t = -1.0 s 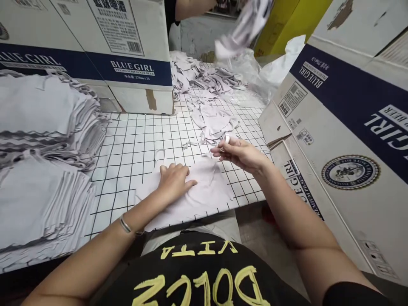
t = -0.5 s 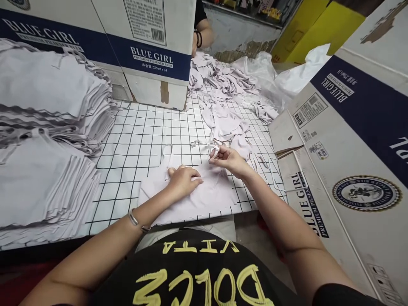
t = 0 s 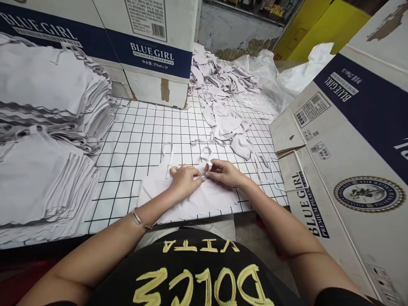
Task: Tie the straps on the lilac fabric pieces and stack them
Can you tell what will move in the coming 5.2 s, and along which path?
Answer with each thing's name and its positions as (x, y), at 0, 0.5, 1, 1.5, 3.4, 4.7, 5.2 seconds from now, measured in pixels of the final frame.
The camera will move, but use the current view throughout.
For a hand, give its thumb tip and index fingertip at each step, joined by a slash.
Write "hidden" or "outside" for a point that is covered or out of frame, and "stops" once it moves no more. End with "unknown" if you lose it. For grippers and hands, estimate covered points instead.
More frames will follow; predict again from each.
lilac fabric top with straps: (193, 196) (192, 196) (192, 196) (192, 196) outside outside outside
right hand: (207, 175)/(206, 172) (204, 177)/(205, 175) (207, 176)/(209, 174) (205, 176)/(208, 175) (11, 57)/(1, 38) (251, 120)/(249, 120) (237, 116)/(239, 115)

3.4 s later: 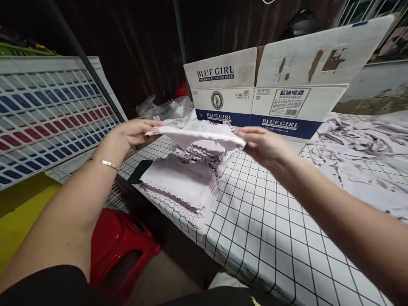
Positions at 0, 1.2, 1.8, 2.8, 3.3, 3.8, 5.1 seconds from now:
lilac fabric top with straps: (199, 132) (242, 189) stops
lilac fabric top with straps: (360, 180) (360, 180) (366, 186) (296, 216) (296, 227) (291, 221) (319, 221)
left hand: (159, 135)/(164, 127) (302, 165)/(301, 162) unknown
right hand: (239, 139)/(242, 134) outside (399, 191)/(405, 191) (393, 251)/(397, 249) (321, 223)/(321, 211) (326, 235)/(332, 232) (392, 244)/(398, 238)

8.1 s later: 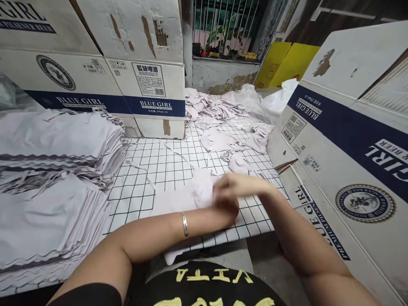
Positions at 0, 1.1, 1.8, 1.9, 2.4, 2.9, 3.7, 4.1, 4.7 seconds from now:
lilac fabric top with straps: (188, 200) (203, 203) (207, 208) (205, 208) (193, 217) (194, 216) (196, 221) stops
left hand: (239, 206)/(231, 209) (170, 243)/(175, 247) (172, 176)/(169, 174) (168, 165)/(165, 163) (173, 158)/(179, 153) (170, 168)/(176, 163) (185, 209)/(182, 210) (188, 207)/(186, 210) (187, 207)/(184, 212)
right hand: (205, 187)/(209, 184) (233, 191)/(244, 195) unknown

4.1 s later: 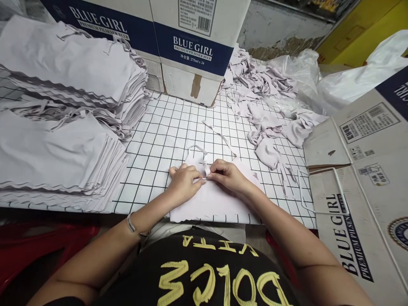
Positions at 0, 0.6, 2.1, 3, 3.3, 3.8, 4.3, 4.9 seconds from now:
lilac fabric top with straps: (214, 197) (214, 197) (213, 199) (212, 199) (206, 195) (211, 186) (204, 188) (199, 183)
left hand: (206, 181)/(203, 183) (205, 181)/(201, 185) (205, 181)/(201, 186) (205, 181)/(197, 185) (177, 188)/(166, 184) (201, 180)/(200, 171) (202, 222)/(213, 195) (244, 235)/(256, 210)
right hand: (208, 176)/(211, 177) (208, 177)/(210, 178) (207, 176)/(209, 179) (203, 174)/(205, 176) (226, 183)/(226, 176) (197, 142)/(202, 136) (179, 133)/(180, 125) (207, 124)/(214, 121)

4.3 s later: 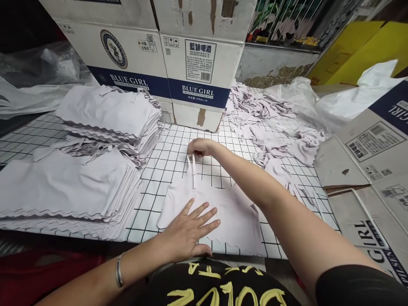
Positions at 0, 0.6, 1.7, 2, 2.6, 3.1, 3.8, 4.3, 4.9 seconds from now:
lilac fabric top with straps: (214, 214) (207, 209) (218, 212) (216, 217) (213, 219) (214, 220) (214, 219) (55, 97) (71, 185)
left hand: (213, 255)/(223, 222) (261, 272)/(271, 241) (253, 176)/(249, 185) (230, 207)/(225, 203) (233, 205)/(230, 208) (234, 205)/(229, 207) (176, 210)/(165, 202) outside outside
right hand: (187, 159)/(188, 152) (213, 149)/(219, 146) (259, 202)/(253, 198) (256, 192)/(254, 190) (238, 204)/(236, 194) (231, 199)/(234, 193) (261, 226)/(262, 214) (118, 109)/(122, 107) (95, 208)/(103, 197)

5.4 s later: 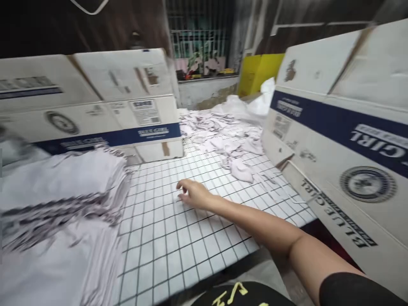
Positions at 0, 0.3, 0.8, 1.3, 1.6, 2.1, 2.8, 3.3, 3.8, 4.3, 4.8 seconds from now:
lilac fabric top with straps: (242, 171) (245, 167) (243, 187) (231, 185) (227, 187) (225, 182) (225, 179) (224, 161) (211, 156) (208, 147) (218, 217)
right hand: (180, 194)/(178, 188) (240, 168)/(248, 166) (263, 204)/(263, 202) (246, 190)/(246, 186) (245, 167)/(245, 166) (241, 166)/(244, 168) (248, 169)/(249, 162) (254, 146)/(254, 148) (230, 137)/(237, 141) (242, 146)/(250, 145) (255, 227)/(242, 210)

